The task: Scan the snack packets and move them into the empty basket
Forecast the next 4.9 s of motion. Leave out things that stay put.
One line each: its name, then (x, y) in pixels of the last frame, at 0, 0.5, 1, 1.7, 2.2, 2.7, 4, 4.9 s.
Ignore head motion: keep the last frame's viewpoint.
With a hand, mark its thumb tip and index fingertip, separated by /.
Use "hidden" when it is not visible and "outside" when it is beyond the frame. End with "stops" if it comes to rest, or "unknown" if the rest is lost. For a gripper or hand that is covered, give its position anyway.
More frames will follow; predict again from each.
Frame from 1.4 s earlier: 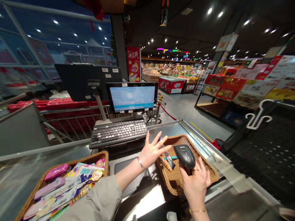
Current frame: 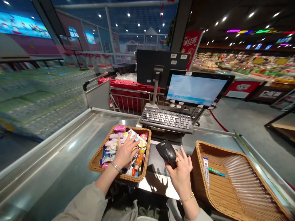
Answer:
black barcode scanner: (166, 152) (155, 154) (154, 155) (156, 155) (158, 155) (158, 156) (159, 159) (162, 160)
egg-shaped candy: (127, 163) (127, 163) (127, 163) (134, 161) (137, 153) (137, 152) (142, 144) (146, 143)
left hand: (138, 149)/(141, 142) (128, 155)/(129, 148) (124, 169)/(126, 154) (133, 168)/(133, 158) (135, 156)/(136, 149) (134, 158)/(135, 148) (141, 149)/(141, 141) (144, 149)/(146, 140)
right hand: (169, 161)/(168, 156) (156, 163)/(156, 159) (155, 163)/(156, 159) (157, 164)/(157, 158) (159, 164)/(160, 158) (160, 164)/(160, 159) (168, 167)/(163, 158) (171, 168)/(165, 157)

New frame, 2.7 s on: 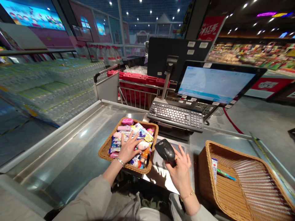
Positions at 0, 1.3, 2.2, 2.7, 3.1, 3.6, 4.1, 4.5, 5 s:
black barcode scanner: (165, 151) (166, 155) (169, 156) (170, 156) (170, 157) (170, 158) (170, 158) (175, 155) (184, 156)
egg-shaped candy: (144, 145) (150, 138) (154, 138) (154, 137) (153, 136) (152, 134) (152, 133) (153, 133) (162, 134)
left hand: (140, 150)/(142, 141) (148, 143)/(149, 135) (151, 143)/(153, 134) (152, 142)/(154, 134) (150, 140)/(153, 132) (150, 138)/(152, 131) (150, 138)/(152, 131) (151, 137)/(153, 130) (160, 139)/(162, 131)
right hand: (166, 160)/(167, 154) (175, 163)/(171, 154) (178, 165)/(173, 153) (180, 166)/(173, 155) (181, 166)/(174, 155) (182, 167)/(175, 156) (180, 166)/(175, 157) (181, 163)/(179, 155) (190, 165)/(189, 160)

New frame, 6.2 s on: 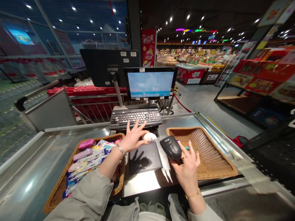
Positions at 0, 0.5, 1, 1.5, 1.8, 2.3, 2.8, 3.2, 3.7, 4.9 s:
black barcode scanner: (171, 148) (184, 147) (201, 150) (207, 152) (189, 147) (158, 144) (141, 147) (134, 149) stops
egg-shaped candy: (150, 137) (160, 138) (170, 141) (197, 165) stops
left hand: (148, 143)/(149, 134) (158, 142)/(160, 133) (169, 144)/(172, 136) (174, 141)/(178, 130) (157, 141)/(160, 130) (125, 149)/(126, 140) (108, 161)/(108, 152) (98, 168)/(98, 158) (85, 171)/(87, 164) (73, 173)/(78, 164)
right hand: (174, 157)/(174, 150) (183, 155)/(187, 150) (198, 159)/(204, 154) (202, 159)/(208, 156) (186, 154)/(190, 150) (159, 153)/(160, 147) (142, 155)/(143, 149) (136, 156)/(137, 152) stops

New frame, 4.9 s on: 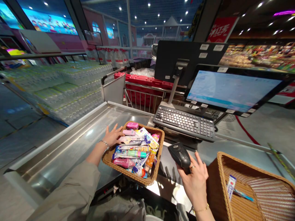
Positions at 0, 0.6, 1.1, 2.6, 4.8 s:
black barcode scanner: (180, 155) (180, 156) (187, 162) (207, 172) (262, 193)
small pale yellow snack packet: (124, 139) (138, 138) (168, 144) (191, 150) hidden
left hand: (120, 142)/(124, 137) (138, 141)/(138, 135) (161, 145)/(164, 139) (180, 149)/(184, 142) (207, 167)/(213, 159)
right hand: (180, 164)/(182, 160) (181, 166)/(183, 160) (191, 173)/(191, 165) (208, 184)/(210, 177) (253, 202)/(257, 200)

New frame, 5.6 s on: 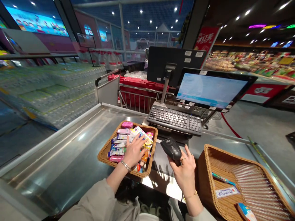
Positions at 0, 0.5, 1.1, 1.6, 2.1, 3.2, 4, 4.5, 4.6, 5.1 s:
black barcode scanner: (171, 149) (162, 149) (155, 148) (156, 148) (158, 149) (162, 153) (165, 152) (169, 153) (169, 153) (172, 155)
white and blue snack packet: (121, 142) (121, 142) (121, 142) (121, 142) (133, 141) (135, 142) (148, 138) (156, 137) (157, 137) (161, 137)
left hand: (146, 148)/(148, 141) (131, 145)/(133, 139) (125, 141)/(125, 141) (125, 142)/(124, 142) (134, 146)/(135, 144) (132, 144)/(131, 143) (141, 140)/(142, 138) (149, 139)/(149, 137) (150, 139)/(150, 137) (154, 139)/(153, 136)
right hand: (172, 157)/(173, 153) (163, 158)/(163, 153) (157, 156)/(157, 151) (157, 157)/(158, 152) (160, 158)/(161, 154) (164, 161)/(164, 156) (168, 161)/(167, 155) (172, 163)/(171, 156) (173, 163)/(172, 157) (176, 165)/(174, 157)

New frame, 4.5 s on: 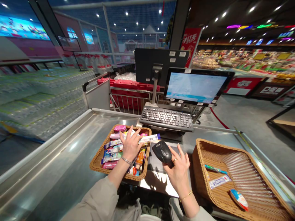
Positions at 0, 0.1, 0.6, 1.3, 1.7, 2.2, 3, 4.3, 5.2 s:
black barcode scanner: (162, 152) (163, 152) (166, 154) (177, 150) (192, 152) (214, 158) (272, 187) (177, 143) (157, 144)
white and blue snack packet: (148, 138) (149, 138) (152, 137) (161, 135) (173, 135) (189, 139) (231, 166) (217, 177) (217, 177)
left hand: (143, 141)/(142, 139) (143, 141)/(143, 138) (147, 140)/(146, 137) (154, 137)/(154, 135) (166, 137)/(165, 133) (182, 138)/(182, 135) (214, 153)/(227, 148) (140, 143)/(140, 135) (119, 144)/(120, 141)
right hand: (166, 162)/(165, 155) (167, 162)/(165, 156) (170, 164)/(168, 156) (179, 160)/(179, 153) (192, 161)/(193, 155) (212, 166)/(215, 162) (262, 190)/(269, 194) (176, 151)/(177, 148) (157, 151)/(159, 150)

